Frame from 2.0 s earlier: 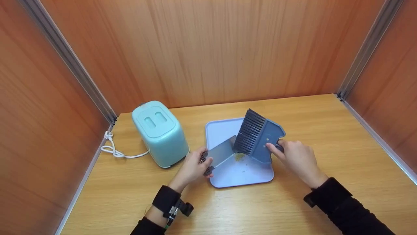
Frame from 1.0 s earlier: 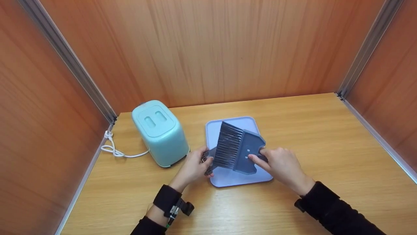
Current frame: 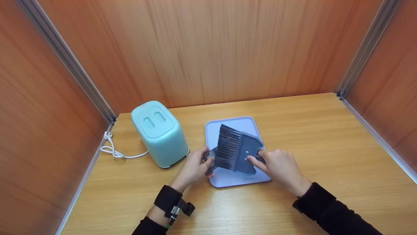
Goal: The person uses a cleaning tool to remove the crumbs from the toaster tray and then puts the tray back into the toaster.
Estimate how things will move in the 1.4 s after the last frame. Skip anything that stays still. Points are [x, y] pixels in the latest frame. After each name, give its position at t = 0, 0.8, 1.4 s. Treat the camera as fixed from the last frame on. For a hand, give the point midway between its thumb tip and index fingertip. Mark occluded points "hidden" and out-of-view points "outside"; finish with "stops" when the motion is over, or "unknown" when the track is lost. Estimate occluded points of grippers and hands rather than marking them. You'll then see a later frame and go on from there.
blue hand brush with dark bristles: [239, 151] [254, 142] [257, 131]
metal toaster crumb tray: [212, 157] [219, 152] [220, 153]
right hand: [254, 163] [268, 156] [270, 147]

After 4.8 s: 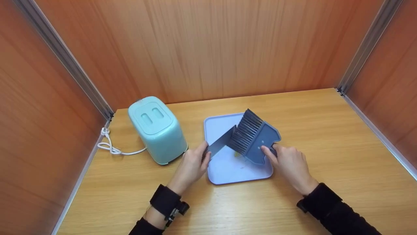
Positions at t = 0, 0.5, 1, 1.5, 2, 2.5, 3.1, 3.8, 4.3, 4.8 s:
blue hand brush with dark bristles: [255, 138] [264, 132] [262, 130] [261, 134] [243, 157] [234, 176] [234, 174] [249, 156] stops
right hand: [266, 155] [273, 151] [272, 149] [272, 151] [260, 167] [252, 181] [252, 180] [261, 165] stops

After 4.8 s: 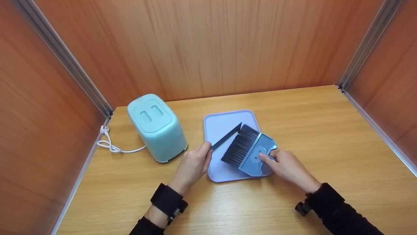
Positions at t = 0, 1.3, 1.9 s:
blue hand brush with dark bristles: [250, 151] [251, 152] [235, 166]
right hand: [262, 161] [264, 162] [250, 174]

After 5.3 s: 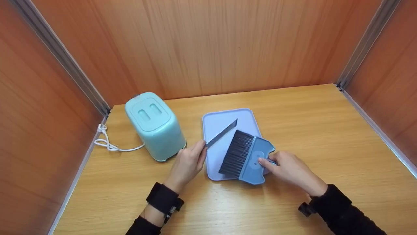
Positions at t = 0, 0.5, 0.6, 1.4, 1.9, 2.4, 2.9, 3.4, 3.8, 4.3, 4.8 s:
blue hand brush with dark bristles: [247, 158] [245, 156] [245, 155] [247, 153] [250, 145] [249, 153] [251, 148] [245, 158] [242, 157] [250, 152] [251, 152]
metal toaster crumb tray: [221, 134] [224, 136] [224, 136] [224, 136] [222, 136] [222, 135] [224, 136] [217, 139] [216, 146] [218, 138] [217, 135]
right hand: [263, 166] [261, 164] [261, 163] [261, 162] [267, 157] [264, 162] [267, 159] [263, 166] [258, 167] [267, 163] [267, 161]

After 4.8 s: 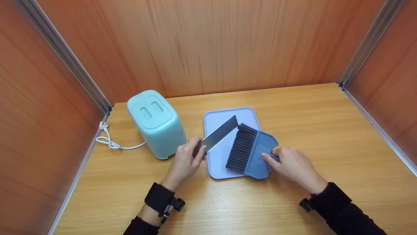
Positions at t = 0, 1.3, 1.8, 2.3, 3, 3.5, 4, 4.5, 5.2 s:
blue hand brush with dark bristles: [252, 151] [252, 147] [251, 146] [251, 153] [240, 145] [241, 139] [239, 139] [250, 135] [263, 124]
metal toaster crumb tray: [218, 134] [221, 135] [220, 135] [220, 134] [209, 149] [207, 148] [209, 152] [215, 149] [216, 141]
left hand: [203, 146] [204, 148] [204, 147] [203, 146] [209, 152] [207, 151] [210, 154] [207, 154] [200, 150]
right hand: [268, 161] [268, 159] [267, 158] [268, 163] [258, 160] [257, 157] [255, 155] [263, 149] [276, 139]

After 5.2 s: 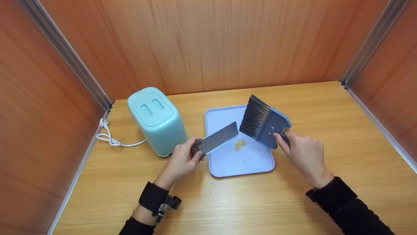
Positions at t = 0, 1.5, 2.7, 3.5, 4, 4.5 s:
blue hand brush with dark bristles: [265, 123] [258, 130] [260, 122] [257, 124] [249, 133] [232, 141]
right hand: [277, 138] [271, 143] [272, 136] [270, 138] [262, 146] [250, 158]

